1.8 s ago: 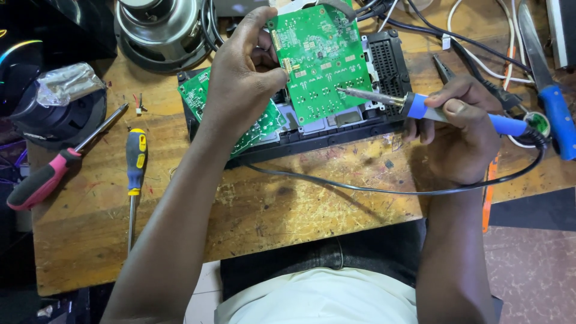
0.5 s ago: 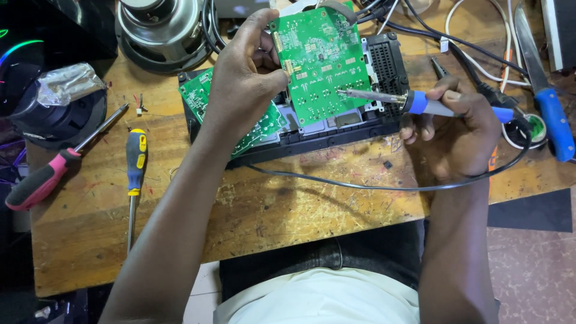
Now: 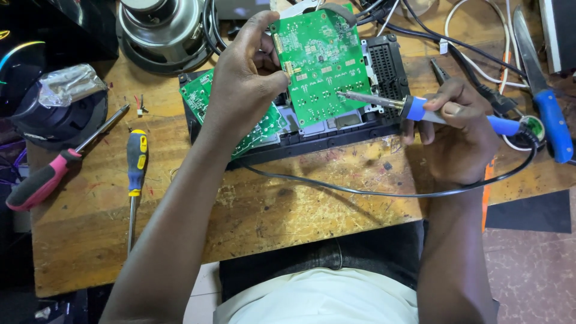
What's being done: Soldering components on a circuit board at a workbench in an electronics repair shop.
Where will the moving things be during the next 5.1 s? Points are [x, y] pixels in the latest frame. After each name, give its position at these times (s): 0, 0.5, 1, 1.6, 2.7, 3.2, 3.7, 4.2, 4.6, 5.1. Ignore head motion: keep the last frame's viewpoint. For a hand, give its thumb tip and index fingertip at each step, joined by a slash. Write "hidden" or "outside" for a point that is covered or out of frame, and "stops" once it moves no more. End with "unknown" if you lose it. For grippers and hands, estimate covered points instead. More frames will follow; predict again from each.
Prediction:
blue soldering iron: [435, 112] [434, 111] [435, 109] [436, 108] [425, 141] [425, 140] [421, 144] [421, 144] [420, 144] [423, 137]
right hand: [443, 113]/[427, 113] [445, 109]/[430, 111] [448, 104]/[433, 107] [449, 104]/[432, 107] [439, 139]/[427, 135] [438, 138]/[427, 134] [434, 144]/[422, 141] [432, 146]/[422, 141] [429, 150]/[421, 145] [440, 134]/[425, 131]

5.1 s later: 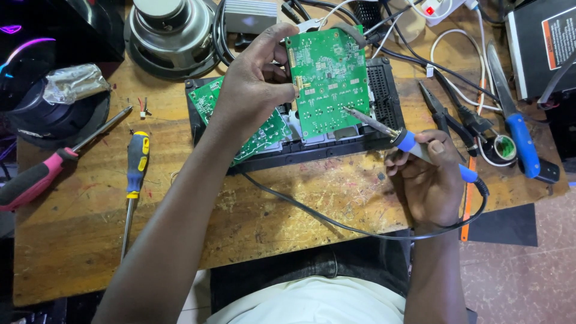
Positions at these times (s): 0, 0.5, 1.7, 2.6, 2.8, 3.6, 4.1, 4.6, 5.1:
right hand: [433, 146]/[419, 144] [431, 148]/[418, 147] [428, 154]/[415, 155] [427, 155]/[412, 156] [426, 159]/[411, 158] [430, 150]/[415, 151] stops

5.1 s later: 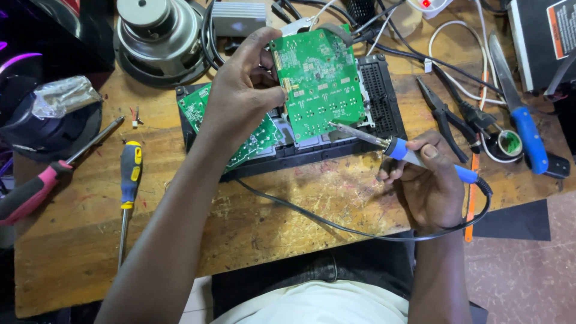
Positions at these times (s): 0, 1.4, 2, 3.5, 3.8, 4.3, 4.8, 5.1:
right hand: [424, 150]/[413, 150] [427, 152]/[411, 154] [422, 162]/[410, 162] [433, 153]/[418, 154] [433, 155]/[416, 157] [430, 155]/[414, 157] [429, 153]/[416, 156] [429, 150]/[417, 153]

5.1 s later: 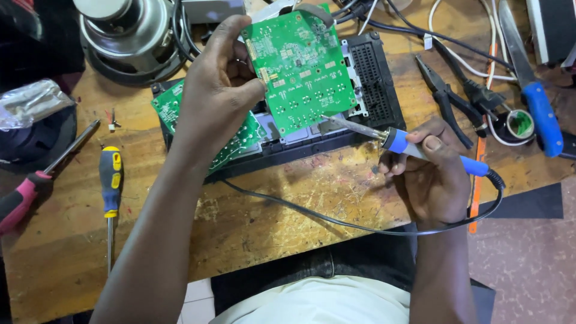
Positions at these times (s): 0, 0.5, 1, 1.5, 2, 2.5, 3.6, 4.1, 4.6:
blue soldering iron: [413, 148] [415, 140] [417, 142] [417, 144] [410, 147] [428, 147] [418, 147] [409, 146] [408, 146]
thin piece of solder wire: hidden hidden hidden hidden [151, 193] [151, 193] hidden [307, 109] [308, 106]
left hand: [260, 84]/[250, 21] [267, 78]/[258, 18] [271, 79]/[261, 21] [261, 80]/[253, 20] [251, 76]/[244, 21] [95, 162]/[107, 139] [294, 96]/[308, 101] [288, 99]/[303, 106] [291, 101]/[303, 108]
right hand: [426, 142]/[412, 146] [427, 134]/[410, 137] [430, 136]/[411, 139] [431, 136]/[411, 140] [424, 142]/[409, 141] [446, 145]/[430, 142] [437, 144]/[410, 136] [426, 140]/[405, 139] [426, 139]/[406, 138]

